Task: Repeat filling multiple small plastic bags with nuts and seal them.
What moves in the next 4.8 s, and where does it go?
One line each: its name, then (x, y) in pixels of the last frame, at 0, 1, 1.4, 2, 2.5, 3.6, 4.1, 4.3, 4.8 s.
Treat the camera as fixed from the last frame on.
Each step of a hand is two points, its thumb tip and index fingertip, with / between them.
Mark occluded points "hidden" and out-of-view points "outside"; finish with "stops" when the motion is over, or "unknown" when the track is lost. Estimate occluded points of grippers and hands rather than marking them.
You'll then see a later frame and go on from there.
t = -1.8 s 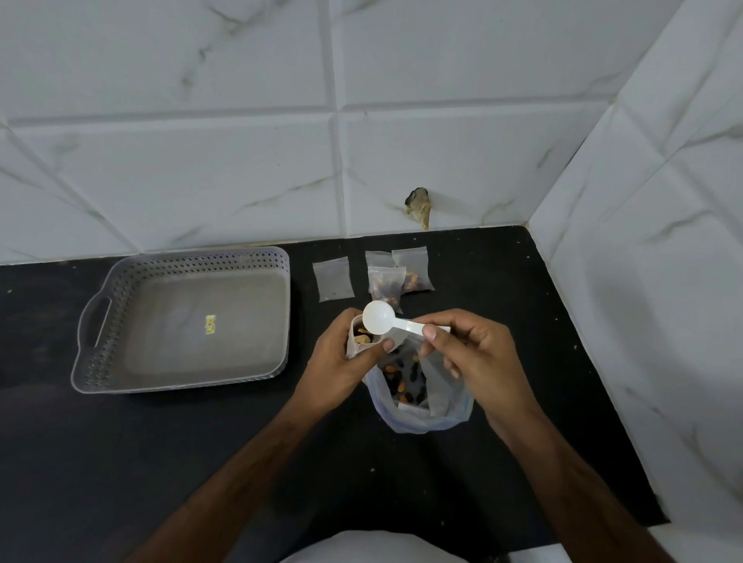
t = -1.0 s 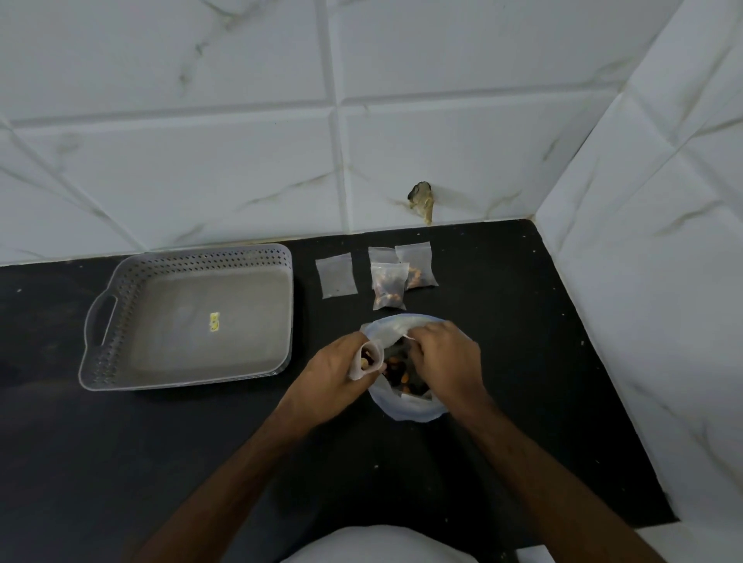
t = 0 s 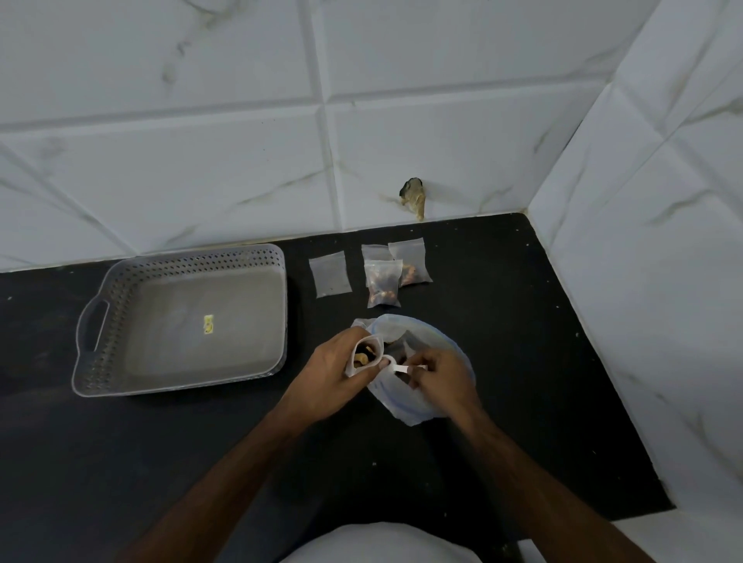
white plastic measuring spoon: (398, 368) (398, 361) (419, 352) (374, 327) (386, 304) (425, 383) stops
large blue-rimmed plastic bag of nuts: (412, 369) (428, 378) (421, 385) stops
small clear zip bag: (365, 355) (362, 362) (356, 358) (352, 335) (354, 323) (361, 330) (359, 344) (363, 329) (373, 325)
left hand: (384, 362)/(381, 352) (383, 362)/(379, 356) (379, 359)/(374, 353) (379, 333)/(372, 328) (381, 324)/(377, 315) (384, 326)/(393, 323) (386, 327)/(393, 328) (374, 330)/(375, 304) (357, 307)/(351, 306)
right hand: (415, 365)/(408, 370) (420, 362)/(409, 363) (445, 352)/(433, 350) (405, 333)/(386, 326) (416, 320)/(400, 302) (420, 327)/(410, 310) (387, 328)/(386, 318) (392, 320)/(393, 311) (394, 318)/(387, 302)

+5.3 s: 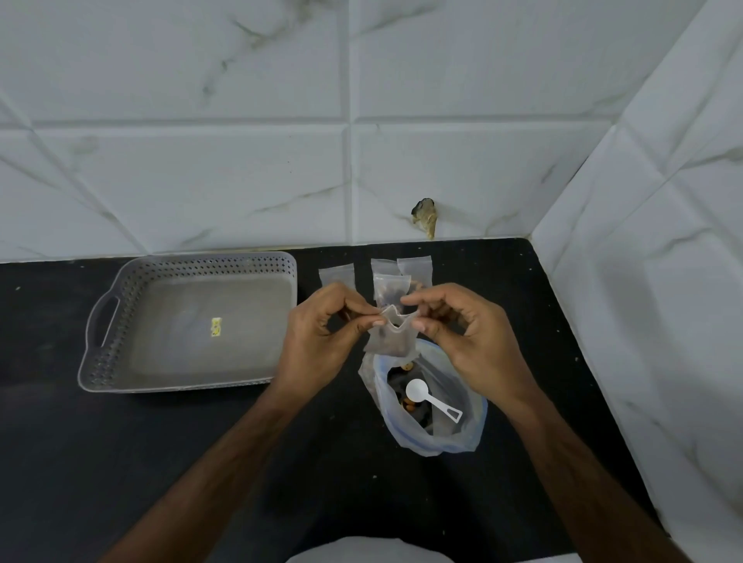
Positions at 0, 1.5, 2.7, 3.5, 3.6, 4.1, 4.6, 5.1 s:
small clear zip bag: (392, 333) (389, 326) (403, 306) (421, 297) stops
small clear zip bag: (338, 277) (338, 277) (338, 277) (338, 277) (338, 277) (340, 275) (359, 272) (359, 323)
left hand: (377, 319)/(373, 313) (387, 317)/(367, 318) (392, 292)/(392, 292) (360, 326)/(357, 304) (360, 324)/(354, 297) (359, 303)/(355, 283) (355, 282)/(351, 281) (332, 315)/(334, 317)
right hand: (420, 318)/(413, 296) (401, 319)/(417, 317) (415, 302)/(414, 290) (434, 288)/(430, 279) (442, 284)/(436, 272) (449, 287)/(443, 277) (443, 297)/(436, 289) (386, 316)/(379, 324)

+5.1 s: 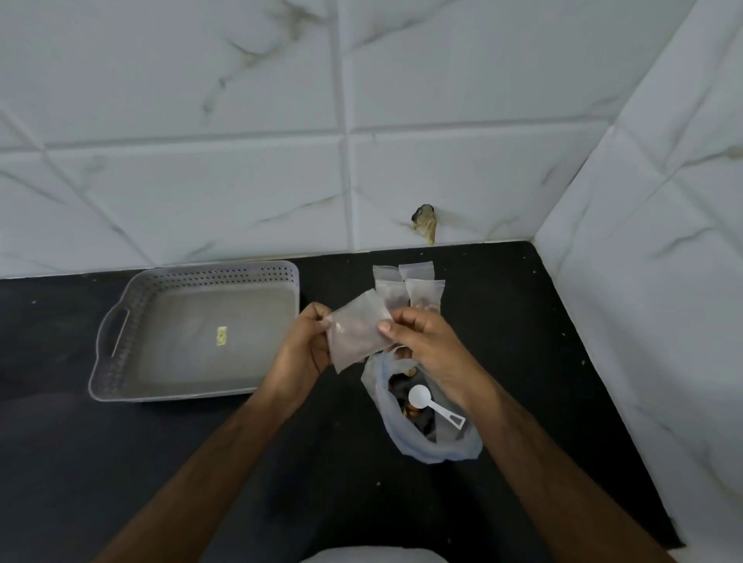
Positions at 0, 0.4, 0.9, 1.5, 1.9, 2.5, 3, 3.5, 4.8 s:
white plastic measuring spoon: (432, 404) (432, 404) (432, 404) (432, 404) (432, 404) (432, 404) (432, 404) (433, 406) (404, 377)
large blue-rimmed plastic bag of nuts: (420, 412) (420, 412) (420, 412) (420, 412) (420, 412) (420, 412) (420, 412) (419, 404) (416, 386)
small clear zip bag: (358, 330) (369, 345) (372, 345) (370, 351) (377, 350) (382, 345) (389, 356) (370, 429) (364, 404)
left hand: (331, 322)/(333, 325) (370, 341)/(364, 338) (372, 343)/(373, 347) (376, 351)/(366, 357) (362, 353)/(360, 361) (394, 364)/(386, 361) (385, 369)/(383, 336) (390, 435)/(408, 403) (370, 412)/(373, 389)
right hand: (385, 322)/(378, 331) (392, 346)/(391, 356) (387, 359)/(375, 338) (381, 346)/(385, 349) (401, 339)/(403, 334) (394, 337)/(394, 332) (409, 345)/(399, 341) (451, 414)/(449, 404) (410, 373)/(406, 369)

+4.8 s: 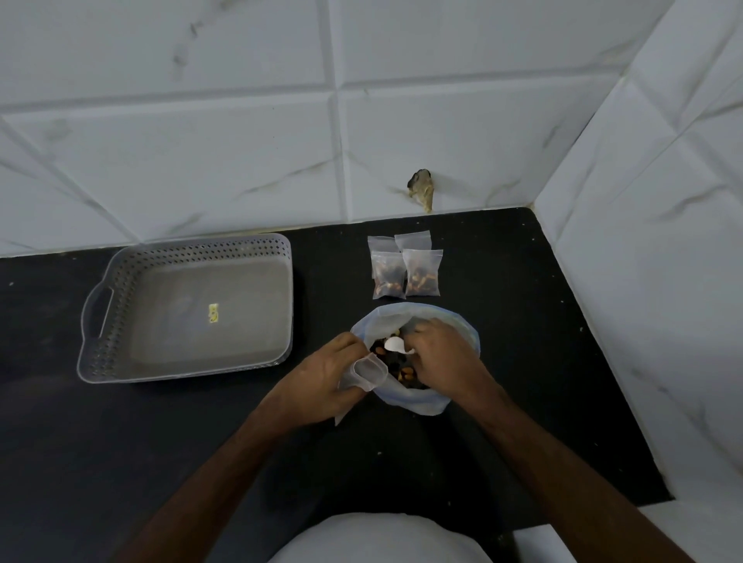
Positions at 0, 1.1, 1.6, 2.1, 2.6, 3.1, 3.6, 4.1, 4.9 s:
white plastic measuring spoon: (403, 349) (413, 341) (403, 347) (404, 354) (406, 349) (435, 351) (403, 344) (386, 346) (438, 354)
large blue-rimmed plastic bag of nuts: (414, 358) (418, 354) (410, 359) (417, 362) (415, 367) (412, 377) stops
small clear zip bag: (363, 377) (370, 375) (361, 375) (363, 361) (366, 365) (370, 354) (378, 345) (377, 341) (365, 373)
left hand: (369, 385)/(371, 362) (374, 381)/(377, 355) (378, 373)/(379, 352) (380, 359)/(386, 352) (383, 368)/(376, 339) (384, 363)/(372, 346) (393, 356)/(376, 338) (397, 352)/(382, 331) (381, 378)/(375, 363)
right hand: (408, 345)/(404, 341) (415, 345)/(413, 339) (414, 344)/(400, 339) (411, 353)/(401, 352) (426, 354)/(413, 351) (461, 357)/(445, 354) (420, 344)/(404, 336) (412, 350)/(400, 347) (458, 349)/(445, 344)

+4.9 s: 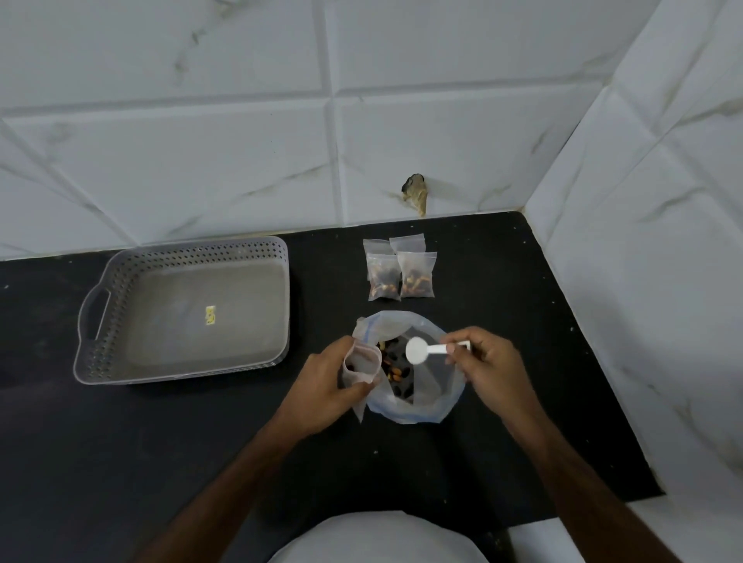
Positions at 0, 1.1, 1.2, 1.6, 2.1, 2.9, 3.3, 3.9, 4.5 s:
white plastic measuring spoon: (432, 349) (403, 358) (406, 361) (399, 378) (394, 378) (405, 381) (405, 372) (420, 381) (416, 379)
large blue-rimmed plastic bag of nuts: (412, 369) (412, 369) (412, 369) (414, 376) (415, 373) (423, 399) (422, 384) (420, 390) (416, 381)
small clear zip bag: (361, 370) (356, 374) (357, 374) (362, 371) (356, 376) (359, 401) (355, 381) stops
left hand: (377, 375)/(371, 361) (361, 375)/(357, 371) (362, 375)/(358, 372) (364, 372)/(361, 367) (364, 373)/(366, 357) (370, 397)/(372, 384) (364, 378)/(369, 372) (370, 390)/(376, 377) (370, 383)/(378, 375)
right hand: (452, 346)/(440, 341) (412, 360)/(404, 358) (411, 362)/(406, 362) (407, 373)/(397, 375) (404, 373)/(392, 373) (412, 376)/(404, 376) (408, 369)/(397, 364) (415, 381)/(408, 383) (426, 379)/(417, 374)

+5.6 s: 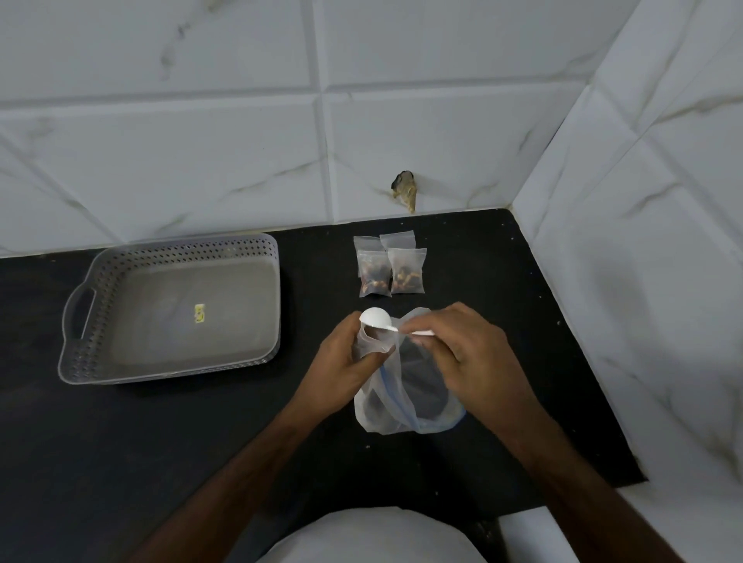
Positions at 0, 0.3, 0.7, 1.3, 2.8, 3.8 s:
white plastic measuring spoon: (392, 326) (388, 326) (425, 315) (401, 332) (407, 320) (405, 357)
large blue-rimmed plastic bag of nuts: (409, 381) (409, 381) (409, 381) (406, 363) (408, 349) (413, 353)
small clear zip bag: (374, 342) (368, 343) (371, 339) (366, 379) (361, 365) (361, 372)
left hand: (391, 346)/(386, 328) (387, 341)/(382, 325) (390, 354)/(393, 332) (362, 384)/(362, 368) (364, 374)/(364, 356) (365, 381)/(365, 362)
right hand: (423, 333)/(406, 324) (425, 334)/(404, 325) (457, 328)/(449, 313) (418, 353)/(407, 347) (421, 329)/(418, 332) (405, 348)/(410, 344)

